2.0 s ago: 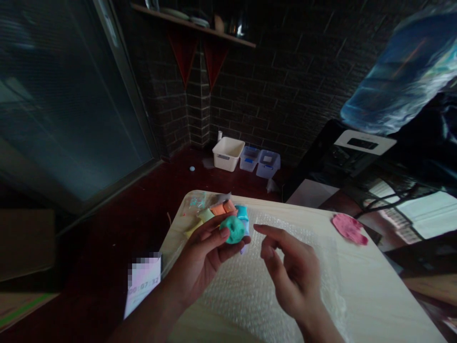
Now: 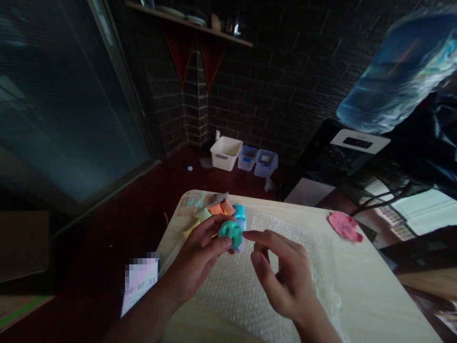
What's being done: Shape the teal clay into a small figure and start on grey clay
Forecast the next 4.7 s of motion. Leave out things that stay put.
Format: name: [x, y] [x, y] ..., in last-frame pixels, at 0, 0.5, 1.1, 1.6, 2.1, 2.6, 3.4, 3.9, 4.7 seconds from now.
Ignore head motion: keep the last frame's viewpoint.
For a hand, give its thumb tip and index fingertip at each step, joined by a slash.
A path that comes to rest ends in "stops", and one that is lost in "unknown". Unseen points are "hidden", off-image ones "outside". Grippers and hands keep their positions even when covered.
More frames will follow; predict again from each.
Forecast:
left hand: [233, 238]/[232, 219] [232, 238]/[230, 218] [235, 240]/[232, 220] [234, 238]/[233, 216] [225, 229]/[228, 211] [231, 235]/[228, 223] [233, 237]/[233, 216] [225, 229]/[229, 216] [226, 232]/[229, 216]
right hand: [252, 254]/[241, 240] [247, 257]/[237, 239] [245, 258]/[235, 243] [249, 252]/[238, 241] [255, 237]/[246, 231] [240, 244]/[237, 220] [234, 246]/[241, 229] [247, 244]/[245, 230] [243, 253]/[233, 232]

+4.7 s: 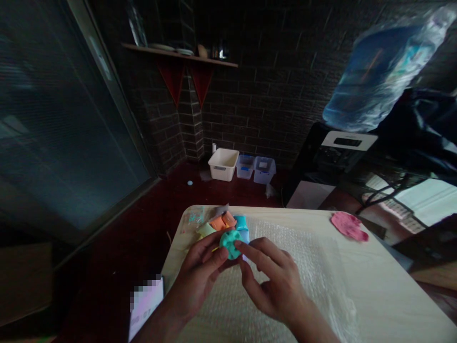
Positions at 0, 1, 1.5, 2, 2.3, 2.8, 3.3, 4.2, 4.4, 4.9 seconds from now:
left hand: [227, 247]/[228, 230] [234, 252]/[231, 224] [225, 242]/[228, 222] [224, 239]/[226, 222] [228, 244]/[226, 225] [231, 248]/[227, 224] [232, 249]/[227, 223] [236, 254]/[229, 226] [238, 256]/[231, 226] [241, 259]/[234, 229]
right hand: [245, 266]/[232, 246] [254, 250]/[245, 236] [252, 246]/[244, 233] [252, 247]/[244, 234] [243, 270]/[232, 247] [240, 270]/[230, 249] [238, 268]/[228, 250] [244, 268]/[233, 250] [244, 269]/[233, 251] [242, 270]/[233, 256]

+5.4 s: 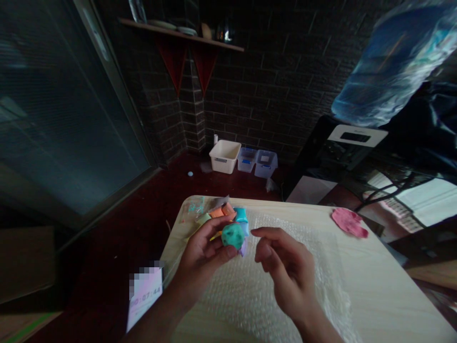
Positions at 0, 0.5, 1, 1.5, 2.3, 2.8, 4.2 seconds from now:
teal clay ball: [233, 236] [233, 233] [234, 237] [236, 239] [228, 235] [228, 237] [223, 234]
left hand: [237, 245]/[232, 218] [237, 246]/[232, 218] [239, 249]/[235, 219] [241, 253]/[239, 221] [224, 233]/[231, 218] [225, 234]/[229, 218] [217, 224]/[225, 220]
right hand: [260, 246]/[250, 237] [253, 252]/[244, 234] [247, 256]/[237, 238] [244, 257]/[237, 245] [246, 256]/[236, 241] [242, 261]/[232, 246] [239, 263]/[227, 244]

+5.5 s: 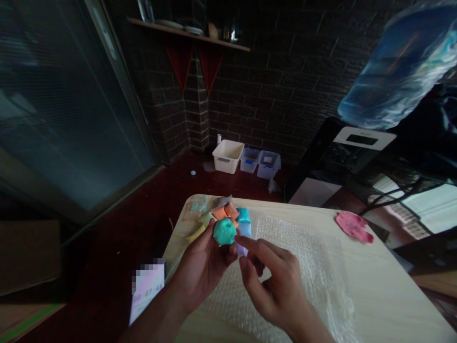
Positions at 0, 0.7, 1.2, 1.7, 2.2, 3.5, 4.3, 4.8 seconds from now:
left hand: [220, 219]/[233, 220] [221, 220]/[228, 210] [219, 222]/[226, 213] [220, 221]/[228, 210] [220, 223]/[224, 210] [224, 229]/[228, 218] [230, 233]/[231, 216] [236, 237]/[233, 216]
right hand: [243, 262]/[233, 242] [242, 260]/[233, 240] [257, 251]/[245, 239] [243, 263]/[231, 242] [241, 260]/[230, 244] [242, 262]/[232, 239] [261, 244]/[250, 238] [250, 259]/[239, 237]

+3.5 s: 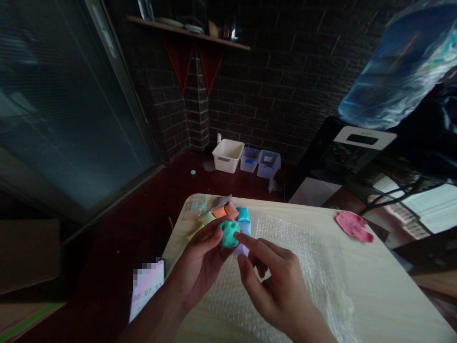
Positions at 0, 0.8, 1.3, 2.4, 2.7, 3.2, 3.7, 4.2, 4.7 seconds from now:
left hand: [224, 228]/[228, 217] [230, 232]/[231, 215] [236, 236]/[233, 215] [236, 239]/[236, 216] [231, 231]/[232, 214] [231, 232]/[232, 214] [236, 235]/[235, 214] [228, 228]/[231, 216] [222, 221]/[228, 211]
right hand: [242, 261]/[232, 238] [261, 243]/[250, 237] [250, 258]/[238, 236] [243, 254]/[236, 235] [278, 243]/[266, 234] [247, 259]/[237, 236] [244, 258]/[234, 235] [257, 251]/[244, 240] [246, 260]/[235, 237]

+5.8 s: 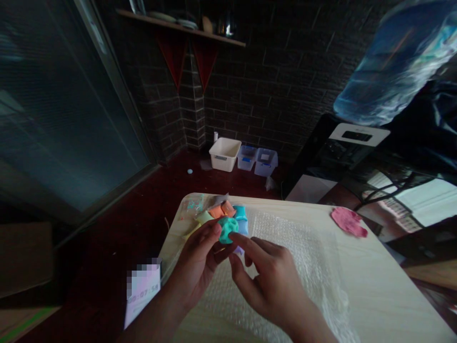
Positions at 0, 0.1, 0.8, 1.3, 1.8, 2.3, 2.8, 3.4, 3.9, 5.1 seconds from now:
teal clay ball: [227, 231] [224, 229] [232, 239] [228, 231] stops
left hand: [222, 225]/[226, 220] [218, 219]/[225, 217] [221, 222]/[231, 219] [231, 236]/[229, 213] [215, 227]/[229, 213] [215, 222]/[228, 216] [221, 232]/[225, 216] [221, 234]/[222, 215] [218, 227]/[223, 214] [236, 245]/[228, 218]
right hand: [235, 259]/[226, 240] [243, 254]/[233, 238] [233, 254]/[235, 222] [248, 250]/[245, 221] [247, 241]/[242, 228] [239, 267]/[228, 242] [239, 261]/[231, 243] [236, 262]/[227, 244] [242, 258]/[232, 239] [240, 263]/[232, 241]

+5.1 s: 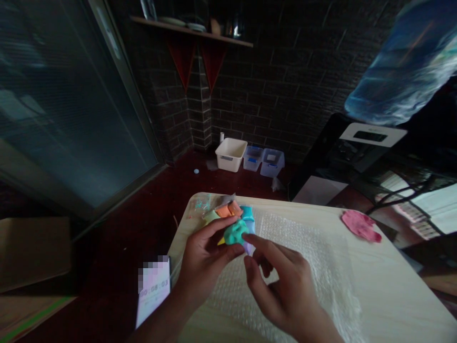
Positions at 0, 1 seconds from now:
left hand: [246, 244]/[238, 217] [249, 254]/[244, 221]
right hand: [250, 262]/[242, 241] [256, 254]/[247, 238]

